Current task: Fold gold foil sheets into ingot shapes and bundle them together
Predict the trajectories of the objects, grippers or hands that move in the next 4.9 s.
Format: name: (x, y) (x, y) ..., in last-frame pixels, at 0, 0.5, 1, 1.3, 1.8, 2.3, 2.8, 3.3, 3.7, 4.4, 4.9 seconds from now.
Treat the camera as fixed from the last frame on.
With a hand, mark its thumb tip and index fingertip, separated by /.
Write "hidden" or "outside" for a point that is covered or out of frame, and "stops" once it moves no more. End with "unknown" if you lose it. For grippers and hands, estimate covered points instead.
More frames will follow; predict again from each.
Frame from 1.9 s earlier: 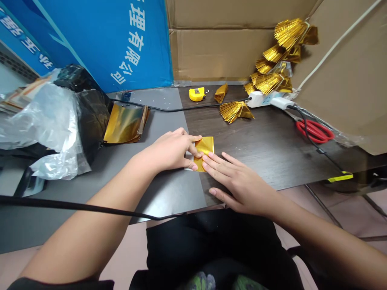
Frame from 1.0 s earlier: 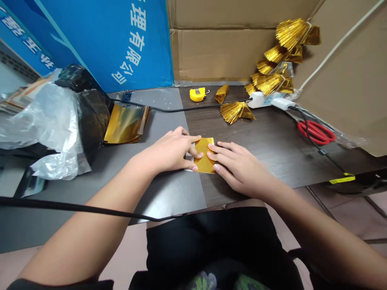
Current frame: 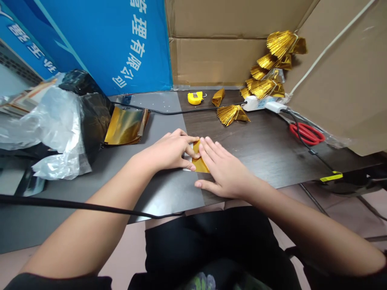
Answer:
left hand: (194, 170)/(196, 161) (193, 169)/(198, 160) (191, 165)/(195, 162) (192, 163)/(196, 163) (195, 159)/(198, 163) (193, 161)/(189, 152) (193, 163)/(191, 161) (191, 164)/(188, 164) (190, 166)/(188, 166) (183, 169)/(191, 167) (186, 169)/(192, 168)
right hand: (194, 185)/(200, 144) (215, 177)/(212, 151) (206, 171)/(201, 148) (204, 180)/(199, 157) (198, 189)/(193, 166) (203, 163)/(199, 153) (202, 162)/(206, 153) (214, 163)/(215, 160) (220, 163)/(216, 162) (231, 168)/(214, 169) (233, 169)/(213, 170)

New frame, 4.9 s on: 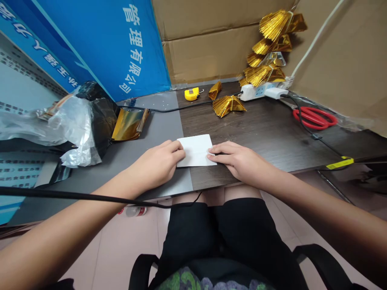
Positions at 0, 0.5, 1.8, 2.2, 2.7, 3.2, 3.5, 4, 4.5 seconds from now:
gold foil sheet with white back: (196, 151) (197, 151) (197, 153) (197, 153) (196, 153) (196, 154) (197, 154) (198, 154) (193, 161)
left hand: (176, 158)/(185, 158) (209, 178)/(205, 156) (207, 188)/(206, 160) (208, 188)/(206, 160) (208, 189)/(207, 162) (209, 191)/(202, 162) (207, 198)/(190, 157) (206, 193)/(187, 157) (199, 200)/(193, 175)
right hand: (225, 158)/(205, 159) (219, 158)/(207, 154) (216, 163)/(205, 163) (221, 167)/(205, 164) (223, 168)/(206, 162) (222, 171)/(207, 165) (222, 171)/(207, 165) (213, 176)/(203, 165) (205, 172)/(198, 164)

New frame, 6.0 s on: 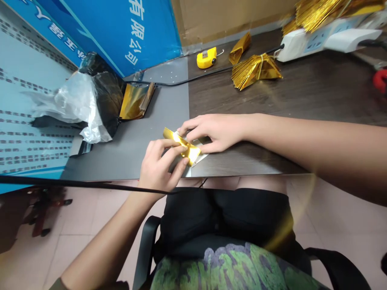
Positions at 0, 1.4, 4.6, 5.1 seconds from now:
left hand: (185, 158)/(186, 149) (192, 164)/(191, 156) (191, 164)/(195, 155) (184, 166)/(190, 153)
right hand: (196, 150)/(188, 153) (197, 147)/(186, 147) (194, 143)/(190, 143) (194, 159)/(197, 160)

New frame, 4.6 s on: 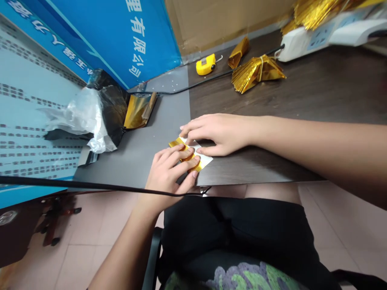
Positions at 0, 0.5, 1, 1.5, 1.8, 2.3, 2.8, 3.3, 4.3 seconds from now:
gold foil sheet with white back: (191, 155) (184, 155) (186, 156) (185, 154) (184, 154) (182, 155) (187, 154) (189, 154) (191, 152)
left hand: (194, 171)/(198, 162) (187, 173)/(193, 160) (179, 160)/(186, 154) (180, 154)/(182, 144) (178, 150)/(180, 137) (168, 135)/(174, 129) (181, 128)/(186, 122) (176, 155)/(182, 149) (183, 156)/(189, 144)
right hand: (196, 150)/(192, 150) (197, 167)/(199, 167) (187, 167)/(193, 168) (188, 173)/(187, 173) (189, 175)/(182, 175) (189, 175)/(181, 175) (199, 186)/(182, 184) (211, 185)/(195, 185) (203, 162)/(197, 163)

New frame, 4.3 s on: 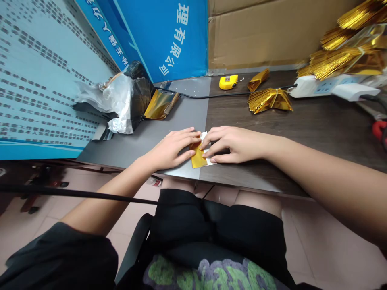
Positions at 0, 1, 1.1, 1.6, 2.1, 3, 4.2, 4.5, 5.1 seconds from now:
gold foil sheet with white back: (201, 151) (196, 142) (195, 136) (192, 125) (188, 128) (192, 159) (192, 162) stops
left hand: (193, 152)/(200, 144) (180, 141)/(176, 143) (180, 135)/(175, 138) (183, 127)/(178, 127) (186, 130)/(181, 126) (171, 150)/(182, 154) (179, 155)/(181, 155) (179, 159)/(184, 156) (177, 160)/(187, 157)
right hand: (211, 161)/(204, 161) (210, 156)/(205, 142) (208, 147)/(211, 140) (205, 129)/(214, 131) (208, 129)/(208, 133) (208, 157)/(200, 161) (194, 156)/(185, 155) (195, 155)/(188, 156) (193, 156)/(185, 154)

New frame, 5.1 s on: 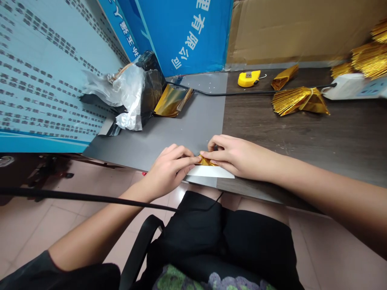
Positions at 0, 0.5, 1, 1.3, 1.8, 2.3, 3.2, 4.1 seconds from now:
left hand: (191, 164)/(201, 160) (189, 164)/(204, 162) (193, 162)/(201, 152) (195, 158)/(199, 158) (194, 162)/(202, 159) (192, 162)/(204, 160) (188, 162)/(202, 162) (183, 162)/(195, 160)

